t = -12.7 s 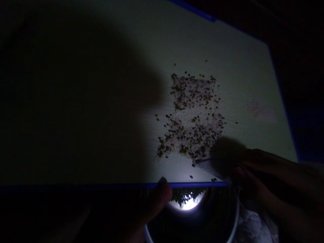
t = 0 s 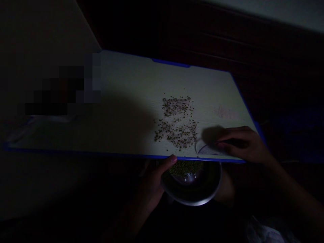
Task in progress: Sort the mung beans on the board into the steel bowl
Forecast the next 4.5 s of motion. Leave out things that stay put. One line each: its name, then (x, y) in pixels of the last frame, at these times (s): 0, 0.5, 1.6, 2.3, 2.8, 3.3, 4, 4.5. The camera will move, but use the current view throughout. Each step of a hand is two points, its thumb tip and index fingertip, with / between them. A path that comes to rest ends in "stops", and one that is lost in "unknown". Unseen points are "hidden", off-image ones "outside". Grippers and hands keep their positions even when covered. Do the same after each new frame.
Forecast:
steel bowl: (191, 180) (194, 177) (189, 178) (188, 184) (187, 187) (186, 187) (177, 183) (173, 186)
clear plastic scraper: (208, 149) (208, 146) (208, 139) (190, 153) (191, 153) (189, 153) (184, 157) (178, 153)
left hand: (176, 155)/(166, 145) (179, 152)/(180, 152) (177, 156)/(173, 147) unknown
right hand: (217, 147)/(216, 147) (216, 144)/(209, 135) (214, 134)/(209, 127) (202, 151)/(198, 152) (202, 150)/(199, 152) (199, 151)/(195, 152) (196, 158)/(191, 155) (190, 158)/(184, 153)

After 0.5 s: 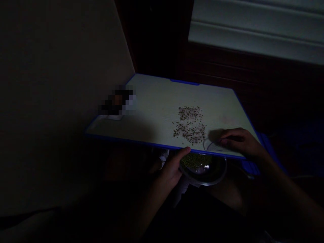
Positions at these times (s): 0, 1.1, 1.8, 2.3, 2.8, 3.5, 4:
steel bowl: (202, 168) (198, 168) (197, 174) (197, 178) (195, 176) (189, 167) (186, 171)
clear plastic scraper: (214, 146) (214, 140) (199, 145) (200, 145) (199, 146) (194, 148) (190, 146)
right hand: (220, 144)/(215, 137) (219, 136)/(215, 131) (208, 144)/(205, 144) (209, 144)/(206, 144) (206, 145)/(203, 145) (204, 150)/(200, 146) (199, 150)/(195, 145)

